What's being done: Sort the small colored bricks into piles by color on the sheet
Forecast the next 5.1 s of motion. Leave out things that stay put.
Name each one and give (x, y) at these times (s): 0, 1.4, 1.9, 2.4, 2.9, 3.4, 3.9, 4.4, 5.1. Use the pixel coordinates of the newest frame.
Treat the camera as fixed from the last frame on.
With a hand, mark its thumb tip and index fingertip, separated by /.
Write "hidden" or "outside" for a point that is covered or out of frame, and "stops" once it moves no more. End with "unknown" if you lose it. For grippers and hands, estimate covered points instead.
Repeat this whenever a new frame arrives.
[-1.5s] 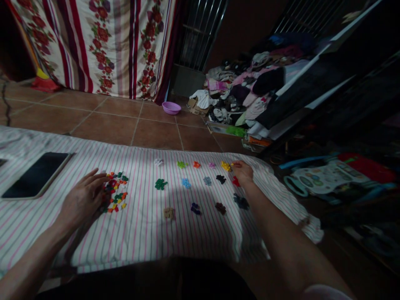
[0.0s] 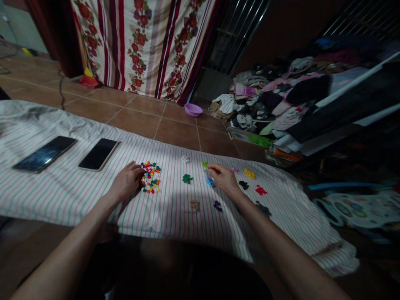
small orange brick: hidden (162, 180) (176, 176) (214, 169) (225, 168) (224, 167) hidden hidden hidden
right hand: (210, 170)/(206, 169) (164, 183)/(161, 182) (178, 180)/(174, 179) (217, 171)/(212, 169) (228, 170)/(224, 168) (227, 168)/(223, 166) (221, 169)/(217, 166) (175, 184)/(170, 184) (163, 191)/(160, 191)

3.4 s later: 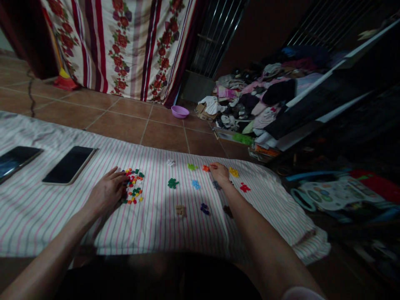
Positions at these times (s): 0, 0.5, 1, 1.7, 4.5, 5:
small yellow brick: hidden hidden (142, 199) (142, 196) (242, 172) (239, 173)
left hand: (122, 184)/(129, 180) (121, 183)/(129, 180) (121, 184)/(129, 184) (117, 185)/(126, 184) (108, 201)/(110, 196) unknown
right hand: (212, 168)/(209, 166) (206, 169)/(202, 167) (159, 190)/(154, 191) (146, 199)/(142, 199) (244, 173)/(241, 171) (241, 177)/(237, 173)

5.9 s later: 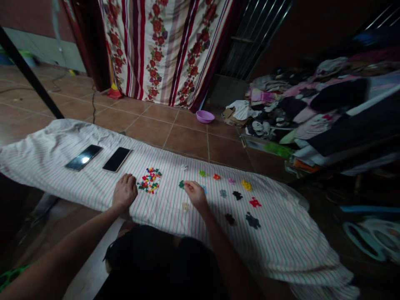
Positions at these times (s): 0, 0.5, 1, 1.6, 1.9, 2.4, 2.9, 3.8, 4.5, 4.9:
small orange brick: hidden hidden (157, 185) (160, 183) (170, 179) (198, 176) (220, 176) hidden hidden hidden
right hand: (186, 187)/(182, 184) (159, 187)/(158, 185) (158, 188)/(157, 186) (161, 185)/(159, 185) (170, 180)/(166, 181) (198, 179)/(197, 177) (221, 178)/(219, 176) (216, 177)/(212, 175) (163, 185)/(159, 182) (158, 186)/(154, 181)

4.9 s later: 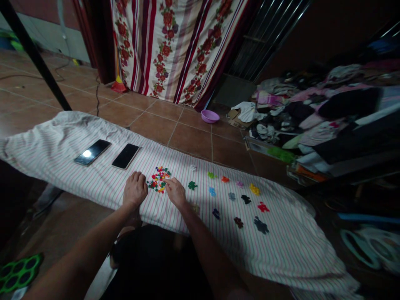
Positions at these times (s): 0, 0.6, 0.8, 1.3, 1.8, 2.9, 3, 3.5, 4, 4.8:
small green brick: hidden hidden (166, 182) (173, 181) (196, 182) (196, 183) (195, 183) hidden hidden hidden
right hand: (167, 185)/(163, 181) (167, 184)/(165, 183) (167, 183)/(165, 184) (174, 185)/(172, 182) (200, 186)/(194, 182) (199, 189)/(195, 180) (198, 190)/(194, 180) (192, 187)/(191, 182) (189, 188)/(189, 180) (190, 185)/(190, 179)

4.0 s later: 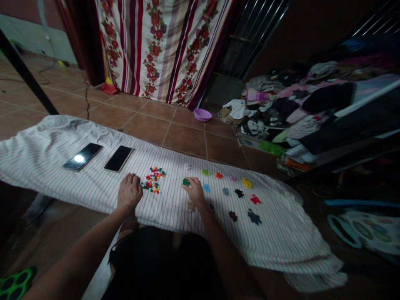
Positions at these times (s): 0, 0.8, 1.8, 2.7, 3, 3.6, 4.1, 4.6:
small dark gray brick: hidden hidden hidden hidden hidden (162, 173) (170, 173) (203, 188)
right hand: (184, 186)/(184, 179) (185, 183)/(184, 177) (167, 176)/(162, 172) (164, 177)/(160, 175) (162, 176)/(161, 175) (164, 174)/(163, 173) (171, 176)/(169, 173) (205, 192)/(202, 189)

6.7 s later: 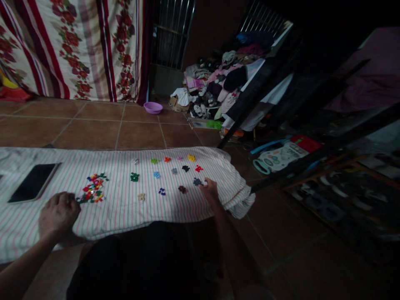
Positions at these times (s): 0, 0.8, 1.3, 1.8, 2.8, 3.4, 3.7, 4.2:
right hand: (201, 186)/(203, 180) (193, 184)/(198, 178) (193, 181)/(196, 176) (195, 180)/(193, 181) (198, 180)/(197, 181) (197, 179)/(195, 177) (189, 180)/(188, 177) (127, 188)/(122, 188)

